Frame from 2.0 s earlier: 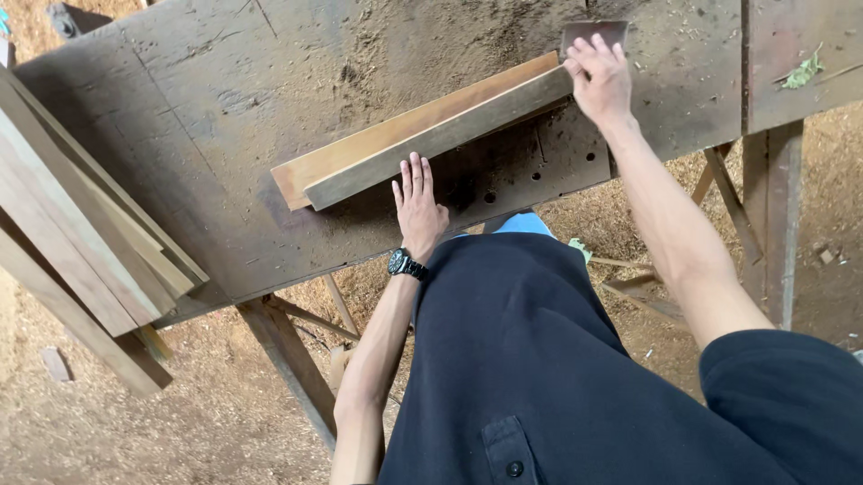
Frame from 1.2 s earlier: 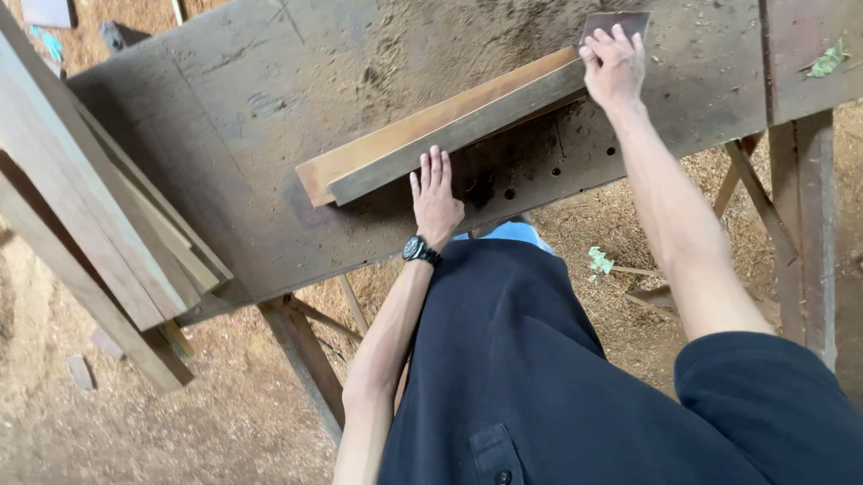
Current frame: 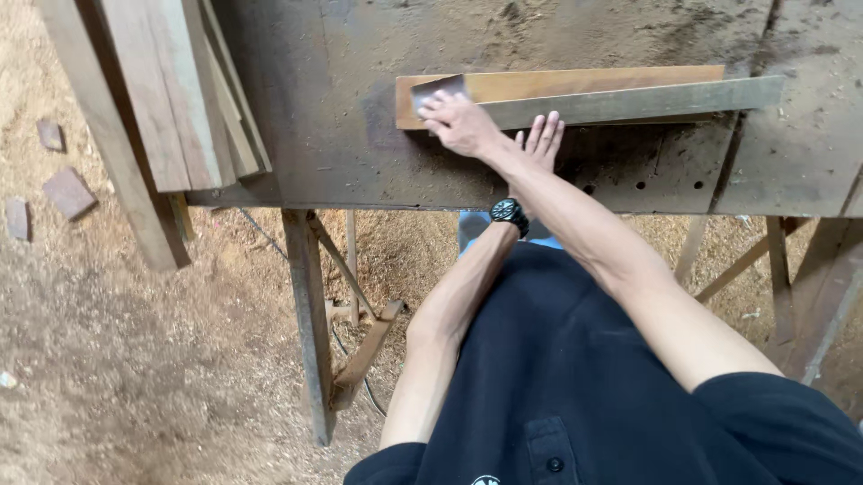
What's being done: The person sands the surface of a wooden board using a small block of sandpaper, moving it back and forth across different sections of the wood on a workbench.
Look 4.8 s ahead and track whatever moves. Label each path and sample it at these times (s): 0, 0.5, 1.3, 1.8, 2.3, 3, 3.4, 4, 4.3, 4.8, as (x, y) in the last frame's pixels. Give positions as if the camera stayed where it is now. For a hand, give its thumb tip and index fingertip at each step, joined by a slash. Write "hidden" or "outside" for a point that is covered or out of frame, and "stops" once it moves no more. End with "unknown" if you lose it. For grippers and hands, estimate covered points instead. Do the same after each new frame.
dark sandpaper sheet: (440, 94) (720, 62) (813, 64) (824, 58) (816, 83) (817, 63) (809, 74) (807, 79) (811, 69) (797, 79)
long narrow wooden board: (607, 106) (611, 108) (627, 117) (632, 110) (633, 113) (637, 108) (633, 110) (655, 106) stops
left hand: (565, 165)/(558, 118) (555, 181)/(570, 121) (576, 187)/(582, 128) (578, 187)/(584, 126) (577, 189)/(583, 127) (580, 189)/(584, 126) (605, 173)/(607, 125) (701, 157)/(745, 97) (701, 157)/(745, 94) (706, 154)/(752, 90)
right hand: (433, 123)/(426, 111) (691, 81)/(686, 75) (793, 82)/(783, 80) (818, 76)/(812, 64) (804, 99)/(803, 85) (798, 78)/(794, 67) (783, 92)/(782, 80) (775, 95)/(775, 83) (779, 83)/(779, 71) (776, 87)/(773, 75)

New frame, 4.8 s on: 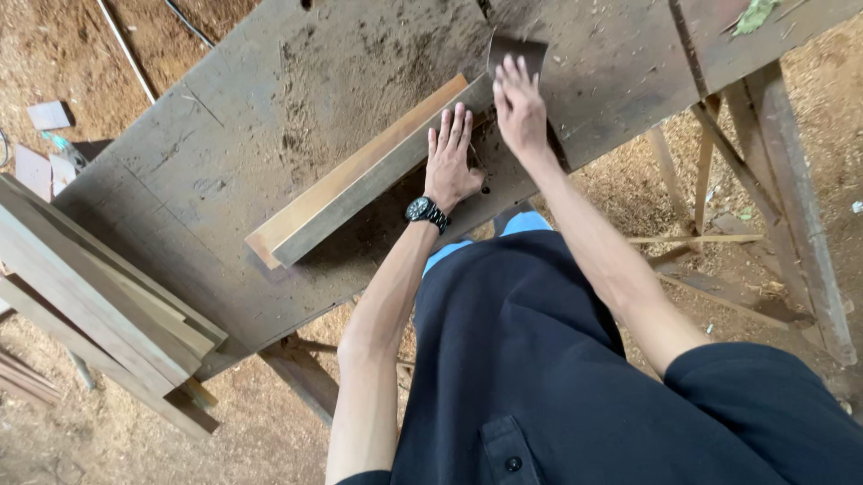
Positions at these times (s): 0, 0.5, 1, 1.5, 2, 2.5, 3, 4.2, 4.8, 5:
dark sandpaper sheet: (516, 59) (516, 54) (521, 39) (619, 174) (606, 268) (586, 219) (584, 216) (484, 117) (491, 110) (434, 155)
long narrow wooden board: (395, 164) (393, 157) (391, 156) (389, 187) (412, 191) (414, 178) (370, 209) (389, 187) (399, 194) (413, 180)
left hand: (475, 169)/(465, 105) (475, 167)/(465, 103) (470, 166)/(466, 104) (441, 173)/(424, 124) (440, 193)/(432, 158) (400, 206)/(386, 174) (294, 261)/(300, 242) (348, 214)/(355, 215) (328, 257)/(326, 257) (320, 262)/(323, 266)
right hand: (498, 80)/(499, 64) (501, 81)/(500, 67) (512, 57)/(509, 50) (643, 165)/(629, 163) (627, 256)/(619, 249) (613, 213)/(601, 207) (611, 211)/(602, 205) (480, 141)/(480, 126) (470, 137)/(469, 120) (417, 180)/(415, 174)

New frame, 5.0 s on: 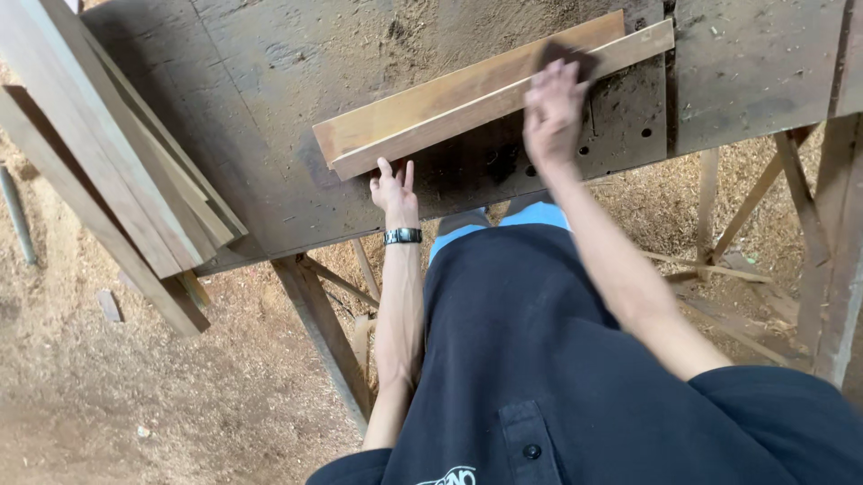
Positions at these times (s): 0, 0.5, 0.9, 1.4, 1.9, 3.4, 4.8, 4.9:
dark sandpaper sheet: (565, 65) (629, 39) (489, 90) (469, 100) (652, 34) (569, 45) (696, 41) (594, 57)
long narrow wooden board: (504, 102) (505, 99) (501, 97) (506, 99) (488, 97) (485, 94) (498, 99) (499, 102)
left hand: (380, 160)/(376, 169) (386, 161)/(377, 170) (380, 148)/(377, 156) (385, 149)/(380, 153) (374, 146)/(372, 149) (371, 141)/(363, 146) (363, 165)/(326, 147) (398, 160)/(367, 131)
right hand: (536, 89)/(532, 82) (585, 63)/(582, 65) (479, 118)/(479, 122) (455, 128)/(456, 131) (612, 62)/(613, 54) (546, 89)/(542, 76) (671, 68)/(657, 79) (569, 80)/(564, 89)

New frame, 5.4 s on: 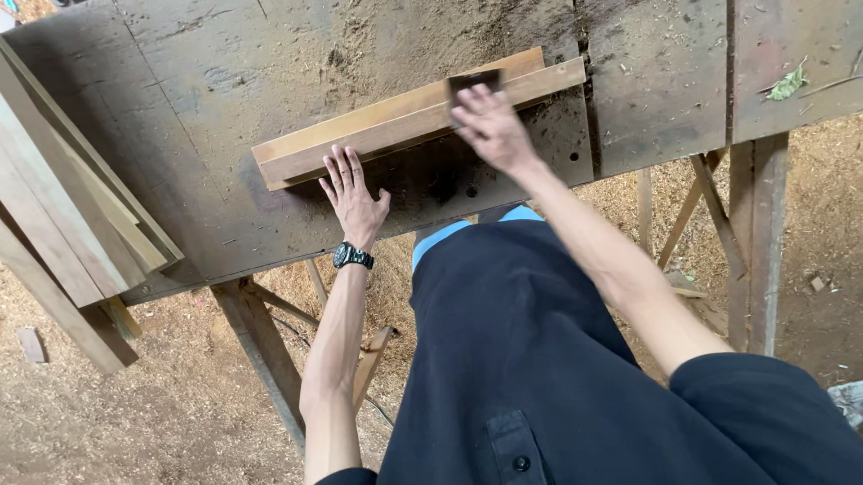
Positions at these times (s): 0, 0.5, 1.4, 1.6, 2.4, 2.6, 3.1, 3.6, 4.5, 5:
dark sandpaper sheet: (475, 90) (448, 87) (380, 93) (266, 138) (466, 71) (373, 103) (550, 47) (448, 77) (308, 123) (615, 66)
long narrow wooden board: (426, 123) (427, 118) (411, 114) (405, 117) (412, 124) (416, 121) (411, 125) (412, 118) (409, 118) (419, 131)
left hand: (383, 192)/(345, 147) (381, 190)/(343, 145) (361, 189)/(331, 146) (360, 181)/(329, 148) (355, 195)/(328, 150) (355, 199)/(330, 150) (352, 197)/(326, 152) (356, 191)/(332, 143) (358, 186)/(335, 146) (367, 205)/(339, 159)
right hand: (461, 131)/(455, 112) (430, 122)/(429, 107) (365, 115)/(369, 124) (253, 162)/(257, 157) (448, 86)/(449, 107) (354, 130)/(356, 122) (529, 64)/(528, 64) (439, 105)/(435, 82) (316, 141)/(300, 135) (614, 89)/(615, 70)

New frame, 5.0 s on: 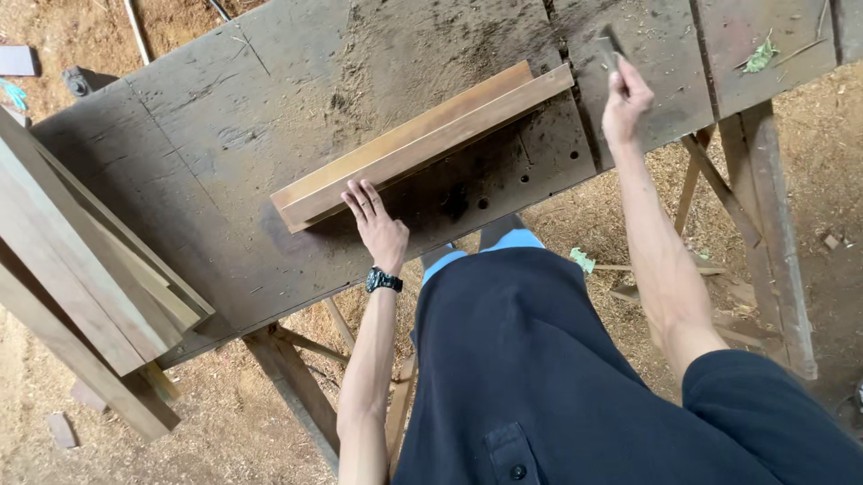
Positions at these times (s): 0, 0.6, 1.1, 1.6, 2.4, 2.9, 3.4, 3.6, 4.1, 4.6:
dark sandpaper sheet: (610, 51) (545, 83) (478, 114) (556, 73) (474, 115) (579, 79) (539, 140) (638, 125) (608, 114) (623, 135)
long narrow wooden board: (431, 143) (445, 141) (445, 143) (453, 135) (451, 138) (454, 142) (450, 145) (451, 143) (496, 128) (496, 128)
left hand: (390, 222)/(360, 181) (400, 222)/(370, 180) (404, 222)/(371, 183) (402, 216)/(377, 173) (405, 219)/(379, 176) (410, 221)/(385, 177) (403, 228)/(377, 182) (405, 221)/(378, 177) (514, 163)/(490, 131) (612, 140)/(607, 99)
right hand: (612, 73)/(610, 55) (547, 109)/(536, 95) (492, 143)/(473, 126) (543, 111)/(533, 85) (476, 146)/(465, 125) (561, 116)/(552, 91) (548, 154)/(536, 151) (641, 145)/(633, 128) (631, 130)/(623, 106) (636, 141)/(628, 120)

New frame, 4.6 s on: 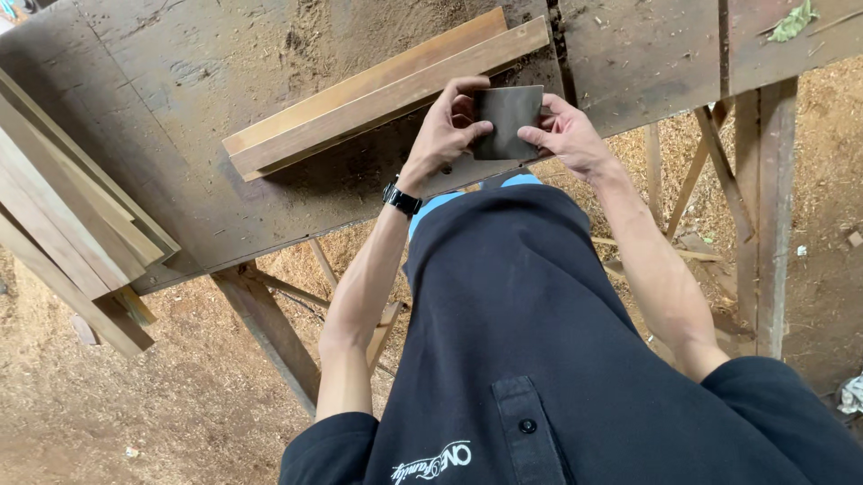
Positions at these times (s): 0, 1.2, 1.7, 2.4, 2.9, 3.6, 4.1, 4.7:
dark sandpaper sheet: (507, 123) (495, 38) (416, 71) (375, 102) (493, 48) (504, 45) (483, 56) (417, 77)
long narrow wooden board: (392, 98) (358, 106) (362, 101) (366, 103) (359, 113) (365, 111) (358, 115) (362, 107)
left hand: (490, 129)/(485, 81) (316, 168)/(295, 130) (317, 177)/(299, 131) (317, 182)/(299, 133) (320, 190)/(295, 145) stops
right hand: (522, 130)/(520, 105) (504, 72)/(472, 46) (425, 106)/(392, 70) (384, 132)/(362, 103) (496, 86)/(468, 51) (507, 82)/(478, 52) (471, 92)/(454, 61) (417, 115)/(406, 82)

